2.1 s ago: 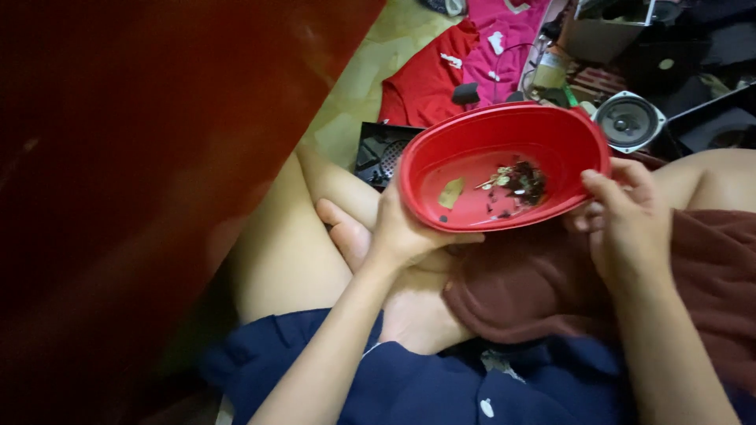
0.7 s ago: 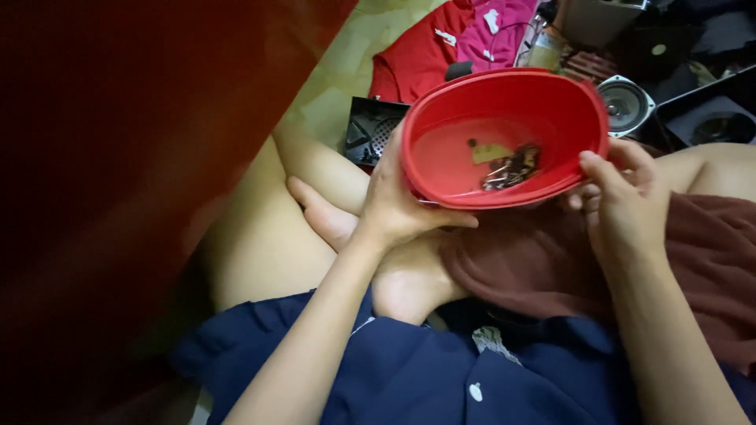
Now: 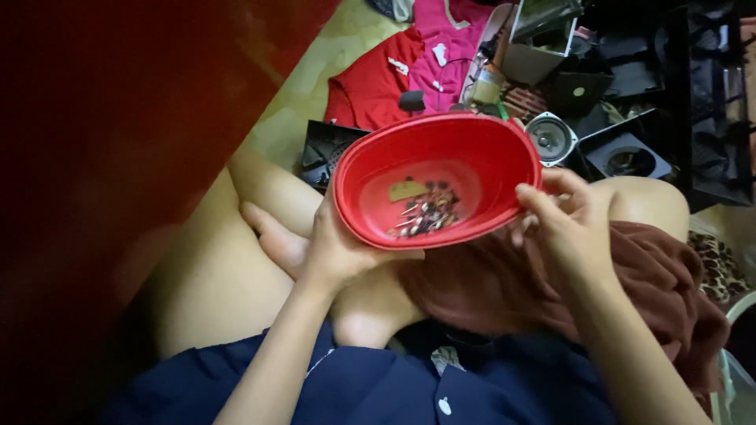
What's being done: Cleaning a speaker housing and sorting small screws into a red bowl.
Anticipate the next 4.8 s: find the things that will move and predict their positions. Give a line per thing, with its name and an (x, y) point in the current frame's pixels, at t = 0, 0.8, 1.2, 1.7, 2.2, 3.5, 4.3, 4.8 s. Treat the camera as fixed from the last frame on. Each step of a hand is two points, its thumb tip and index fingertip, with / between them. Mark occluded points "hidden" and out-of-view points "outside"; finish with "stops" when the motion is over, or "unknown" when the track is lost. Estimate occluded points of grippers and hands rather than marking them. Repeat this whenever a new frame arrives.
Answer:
red oval plastic bowl: (437, 181) (439, 205) (430, 210) (427, 215) (431, 214) (432, 215) (437, 218) (437, 220)
small flat tan plate: (408, 190) (403, 209) (392, 213) stops
pile of small screws: (429, 214) (428, 235) (412, 241) (408, 238) (408, 234) (409, 234) stops
left hand: (416, 258)/(371, 165) (414, 269)/(377, 173) (409, 269)/(369, 176) (402, 270)/(369, 183) (403, 272)/(368, 179) (402, 269)/(368, 181) (407, 271)/(374, 181) (408, 272)/(373, 180)
right hand: (526, 187)/(524, 177) (533, 193)/(534, 178) (449, 236)/(439, 238) (489, 209)/(469, 199) (478, 232)/(467, 208) (463, 247)/(463, 242) (492, 247)/(485, 231) (495, 248)/(491, 226)

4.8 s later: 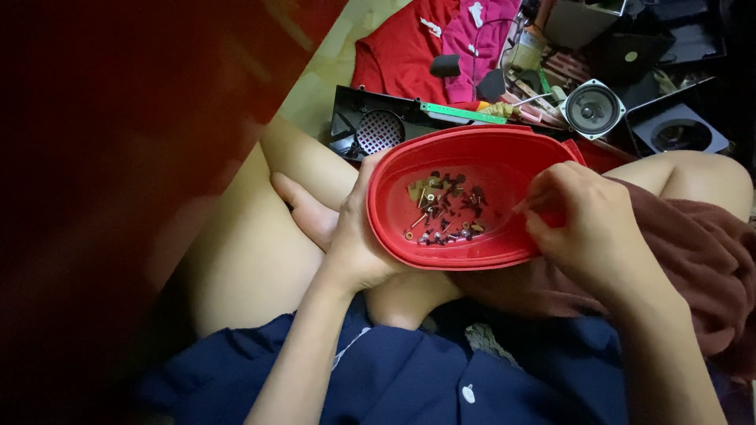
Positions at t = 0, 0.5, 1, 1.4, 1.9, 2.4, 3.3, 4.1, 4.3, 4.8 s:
small flat tan plate: (425, 189) (424, 189) (421, 188) (424, 188) (425, 187) (423, 187) (419, 190) (408, 211) stops
right hand: (536, 229)/(532, 205) (517, 225)/(513, 212) (507, 213)/(503, 212) (507, 216)/(508, 211) (510, 215)/(516, 211) (498, 220)/(506, 211) (456, 218)/(429, 178) (473, 243)/(455, 221) (512, 220)/(509, 202) (520, 222)/(495, 210)

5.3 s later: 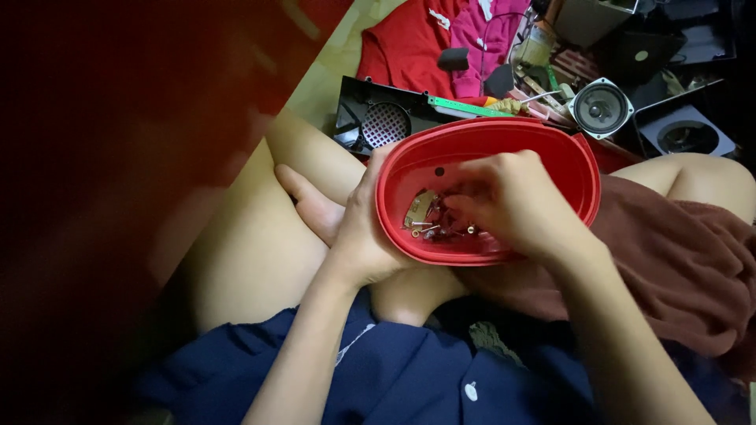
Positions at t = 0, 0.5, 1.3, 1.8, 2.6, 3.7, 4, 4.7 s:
small flat tan plate: (419, 209) (416, 214) hidden hidden (500, 182) hidden hidden hidden
right hand: (461, 211)/(438, 184) (425, 206)/(444, 195) (530, 174)/(545, 172) (532, 182)/(537, 171) (520, 184)/(511, 165) (450, 216)/(456, 215) (483, 204)/(475, 202) (483, 221)/(477, 214)

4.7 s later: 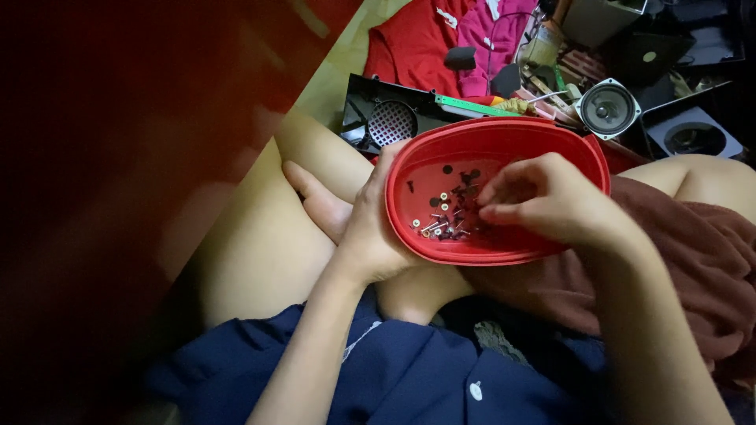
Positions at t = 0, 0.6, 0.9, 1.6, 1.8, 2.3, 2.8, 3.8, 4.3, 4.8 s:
pile of small screws: (458, 213) (449, 219) (449, 219) (456, 214) (458, 213) (455, 216) (441, 221) (461, 213) stops
right hand: (491, 220)/(484, 213) (471, 224)/(460, 210) (458, 225)/(460, 215) (491, 193)/(470, 187) (484, 172)/(479, 188) (478, 229)/(469, 217) (451, 239)/(446, 233) (504, 193)/(493, 186) (521, 188)/(507, 181) (521, 194)/(507, 186)

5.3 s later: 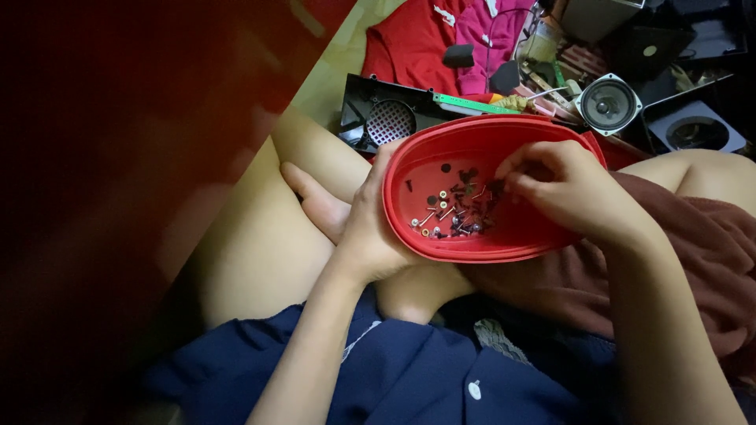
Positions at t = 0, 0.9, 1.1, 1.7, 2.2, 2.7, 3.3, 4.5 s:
right hand: (520, 186)/(502, 182) (519, 216)/(507, 192) (537, 192)/(531, 185) (517, 200)/(507, 192) (514, 191)/(506, 182) (530, 201)/(510, 191) (521, 204)/(503, 190) (491, 239)/(491, 230)

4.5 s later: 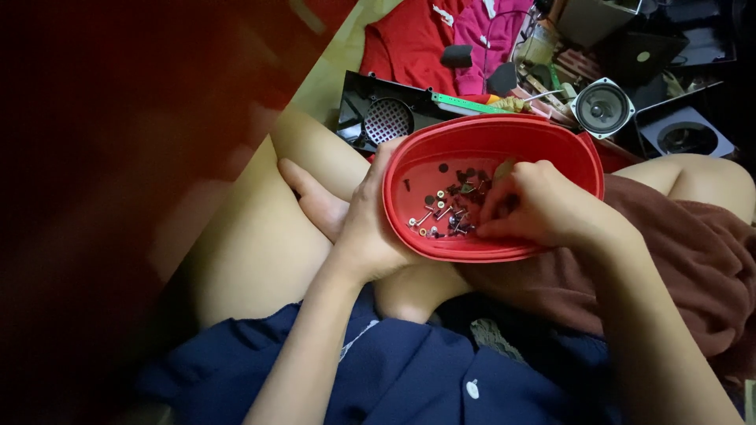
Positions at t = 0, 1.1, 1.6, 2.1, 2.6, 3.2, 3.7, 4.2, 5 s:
small flat tan plate: (502, 171) hidden hidden hidden hidden (504, 177) (503, 172) (507, 169) (411, 201)
right hand: (489, 238)/(489, 229) (488, 219)/(489, 211) (498, 223)/(491, 214) (489, 217)/(477, 208) (478, 221)/(471, 210) (516, 205)/(529, 197) (510, 195)/(521, 190) (517, 192)/(529, 187) (501, 196)/(498, 179)

